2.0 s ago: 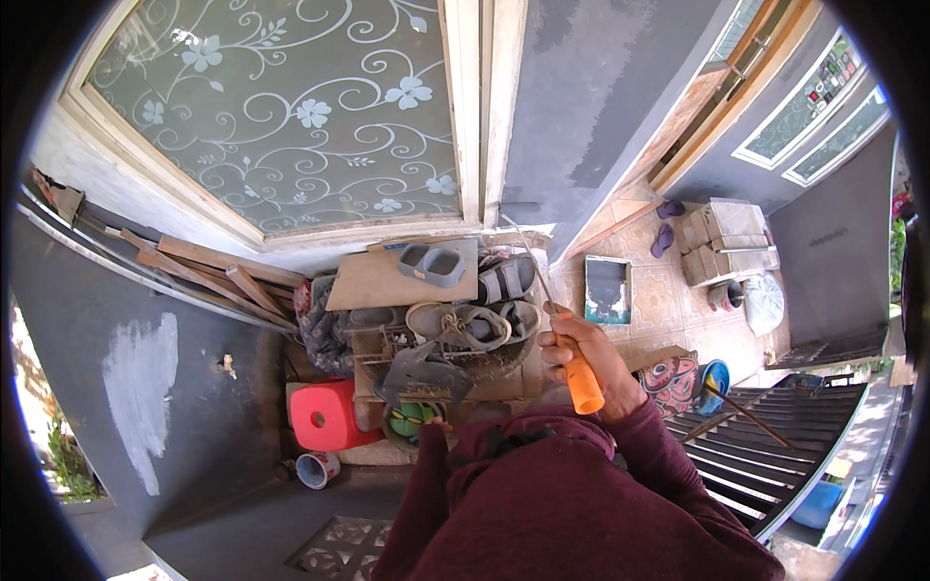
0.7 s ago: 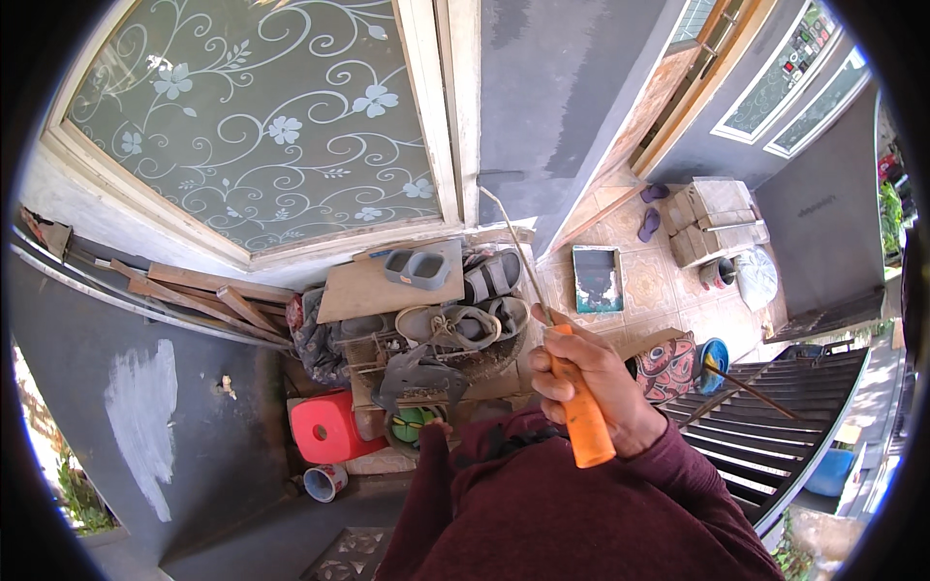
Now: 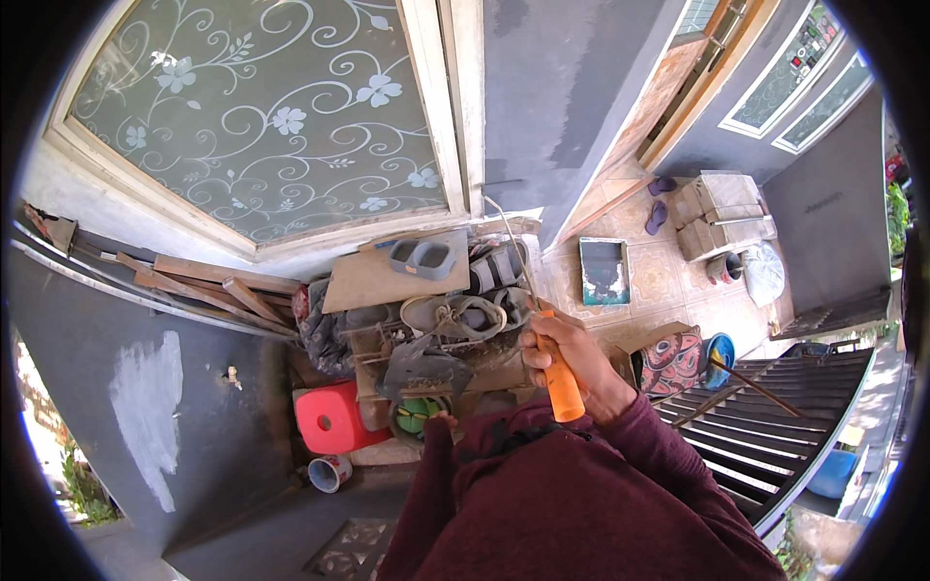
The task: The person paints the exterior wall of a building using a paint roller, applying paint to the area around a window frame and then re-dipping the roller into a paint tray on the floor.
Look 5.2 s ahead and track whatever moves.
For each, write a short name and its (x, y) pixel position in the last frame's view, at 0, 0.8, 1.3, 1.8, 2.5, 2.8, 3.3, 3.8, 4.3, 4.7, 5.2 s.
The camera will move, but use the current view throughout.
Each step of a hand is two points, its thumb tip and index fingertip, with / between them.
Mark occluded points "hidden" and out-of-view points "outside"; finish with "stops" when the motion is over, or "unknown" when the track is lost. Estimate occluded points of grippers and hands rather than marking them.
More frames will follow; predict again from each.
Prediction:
paint roller with orange handle: (546, 320) (544, 319) (551, 316) (545, 314) (543, 316) (535, 315) (544, 317) (560, 320) (550, 311) (552, 309) (619, 358)
left hand: (449, 416)/(448, 414) (443, 411)/(444, 409) (443, 411)/(447, 410) (438, 414)/(443, 413) (443, 413)/(445, 410) (441, 410)/(445, 409) (446, 414)/(447, 414) (443, 408)/(446, 406) (441, 410)/(444, 407) (445, 408)/(447, 405) (476, 389)/(476, 387)
right hand: (535, 321)/(533, 323) (534, 305)/(533, 310) (544, 309)/(541, 305) (536, 304)/(538, 305) (533, 301)/(532, 305) (526, 300)/(528, 303) (534, 304)/(534, 304) (554, 311)/(549, 304) (544, 300)/(543, 300) (546, 299)/(546, 301) (619, 354)/(613, 356)

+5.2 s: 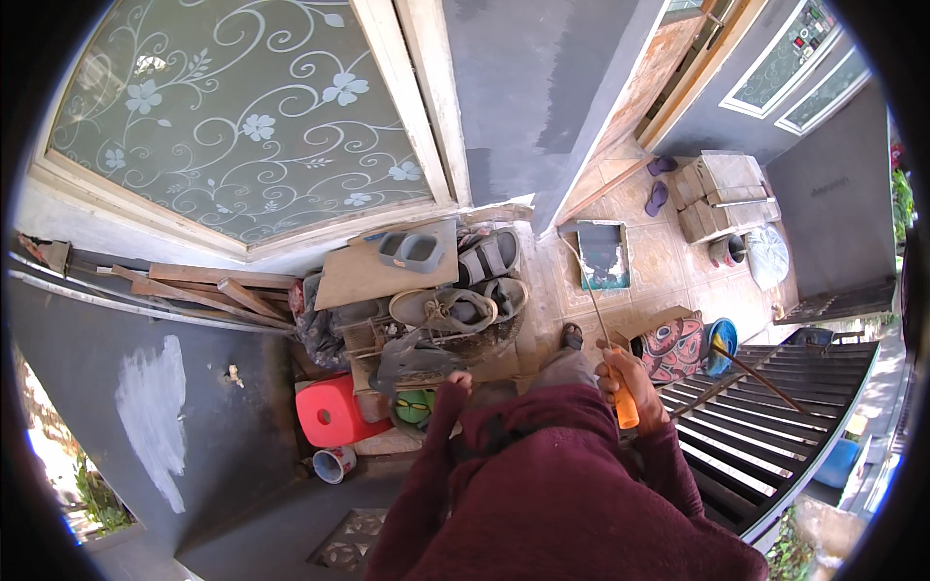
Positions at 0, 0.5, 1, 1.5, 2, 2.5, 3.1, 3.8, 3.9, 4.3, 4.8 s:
paint roller with orange handle: (609, 356) (651, 363) (678, 342) (676, 342) (674, 343) (668, 343) stops
thin long plywood sheet: (427, 215) (427, 215) (427, 215) (446, 225) (446, 224) (445, 229) stops
left hand: (468, 383)/(468, 381) (521, 263)/(518, 261) (520, 234)/(520, 221) (518, 231)/(511, 226) (515, 228)/(511, 229) (514, 230)/(509, 230) (507, 242)/(503, 236) (501, 243)/(487, 233) stops
right hand: (608, 353)/(603, 354) (654, 366)/(641, 364) (684, 344)/(672, 343) (680, 344)/(669, 343) (679, 344)/(668, 342) (673, 343)/(663, 342) (670, 336)/(659, 336) stops

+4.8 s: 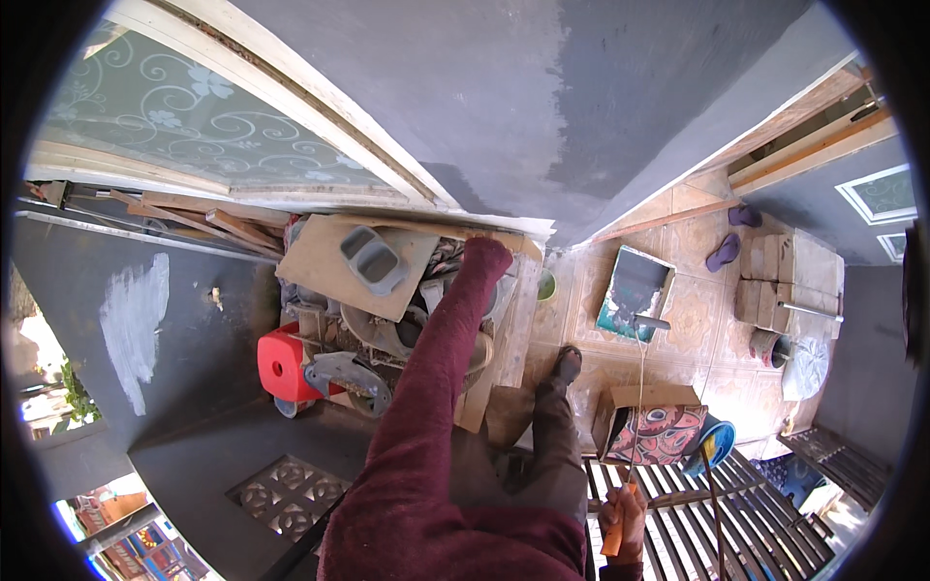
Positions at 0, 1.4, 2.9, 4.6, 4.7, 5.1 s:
paint roller with orange handle: (626, 487) (616, 482) (603, 479) (530, 428) stops
left hand: (501, 255)/(495, 239) (486, 256)/(474, 235) (465, 251)/(461, 236) (476, 258)/(470, 240) stops
right hand: (626, 488)/(621, 473) (616, 483)/(609, 491) (604, 483)/(599, 479) (523, 437)/(527, 404) (523, 441)/(528, 405) (520, 439)/(532, 397)

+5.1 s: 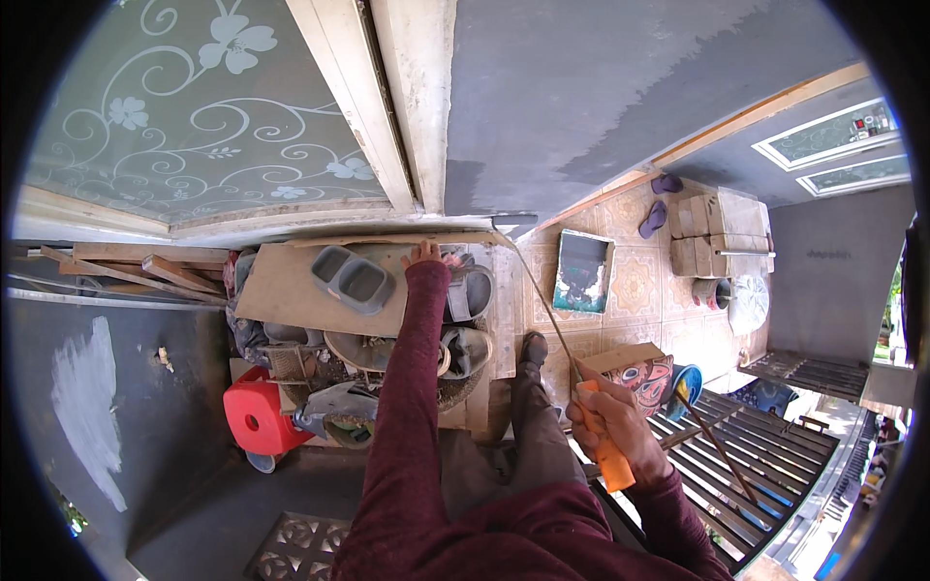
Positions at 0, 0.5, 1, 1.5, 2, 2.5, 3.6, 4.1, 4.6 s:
paint roller with orange handle: (587, 389) (593, 406) (569, 390) (545, 387) (549, 403) (524, 376) (541, 410) (526, 388) (508, 377)
left hand: (440, 262)/(434, 245) (441, 262)/(434, 246) (448, 260)/(435, 246) (452, 259)/(437, 245) (452, 259)/(438, 245) (453, 258)/(438, 245) (456, 257)/(440, 244) stops
right hand: (590, 399)/(575, 365) (593, 419)/(576, 379) (570, 400)/(558, 364) (543, 397)/(532, 363) (546, 414)/(536, 370) (524, 386)/(513, 351) (540, 427)/(523, 381) (524, 401)/(509, 364) (505, 392)/(499, 356)

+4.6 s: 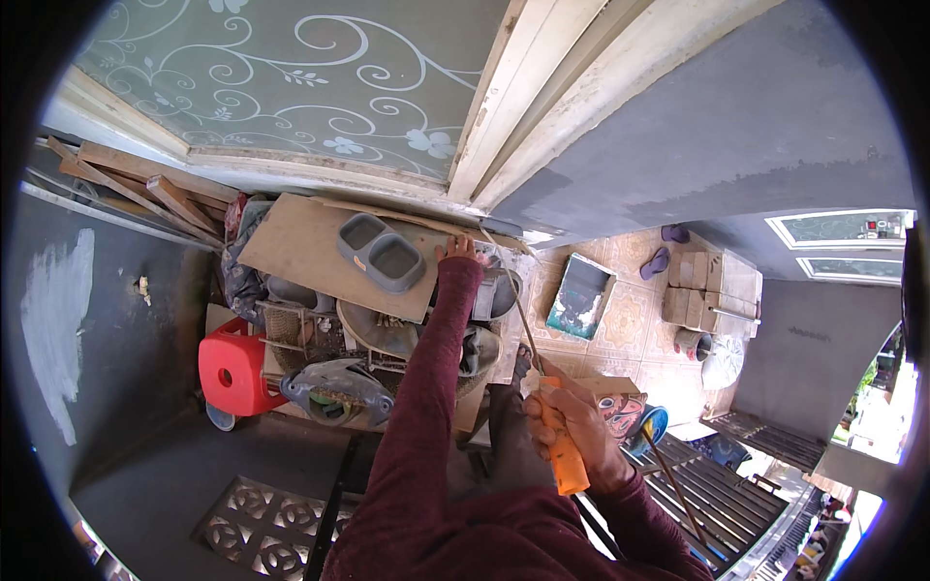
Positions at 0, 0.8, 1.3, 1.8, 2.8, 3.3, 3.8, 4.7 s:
paint roller with orange handle: (549, 385) (555, 396) (610, 422) (606, 406) (634, 418) (643, 427) (621, 406) (700, 464)
left hand: (485, 259)/(469, 240) (477, 258)/(468, 239) (474, 259)/(462, 242) stops
right hand: (550, 399)/(538, 364) (555, 404)/(541, 370) (613, 428)/(593, 403) (609, 411)/(591, 390) (638, 423)/(622, 396) (648, 433)/(630, 403) (627, 414)/(611, 386) (710, 474)/(684, 444)

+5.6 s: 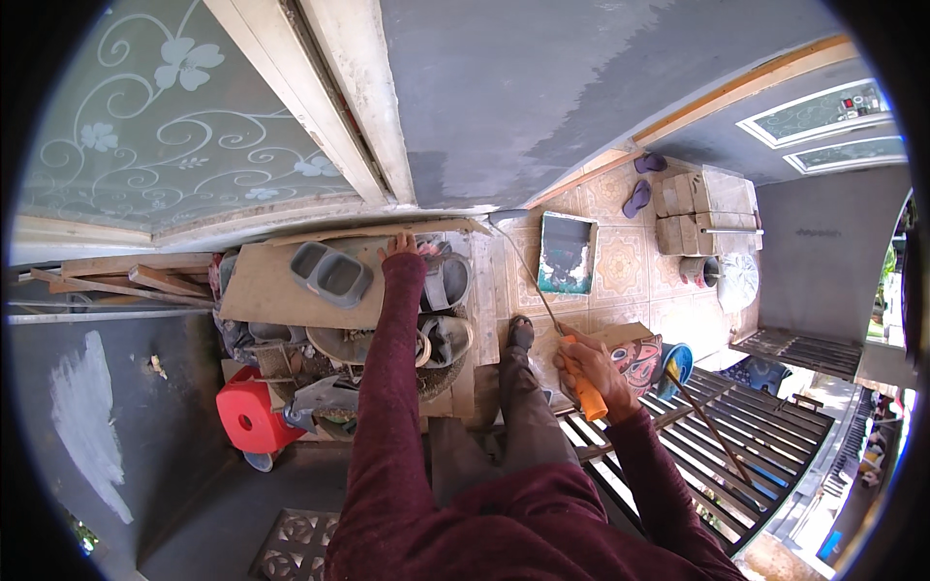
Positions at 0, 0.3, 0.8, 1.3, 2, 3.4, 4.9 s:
paint roller with orange handle: (568, 343) (601, 372) (591, 366) (628, 408) (631, 393) (606, 295) (597, 301)
left hand: (419, 252)/(409, 236) (415, 252)/(410, 236) (415, 251)/(408, 233) (425, 250)/(406, 221) (424, 273)/(426, 248) (502, 439)/(496, 433) (497, 445)/(492, 439)
right hand: (572, 349)/(556, 344) (606, 380)/(584, 354) (595, 371)/(574, 349) (633, 413)/(612, 396) (632, 402)/(640, 378) (606, 301)/(604, 294) (598, 313)/(595, 301)

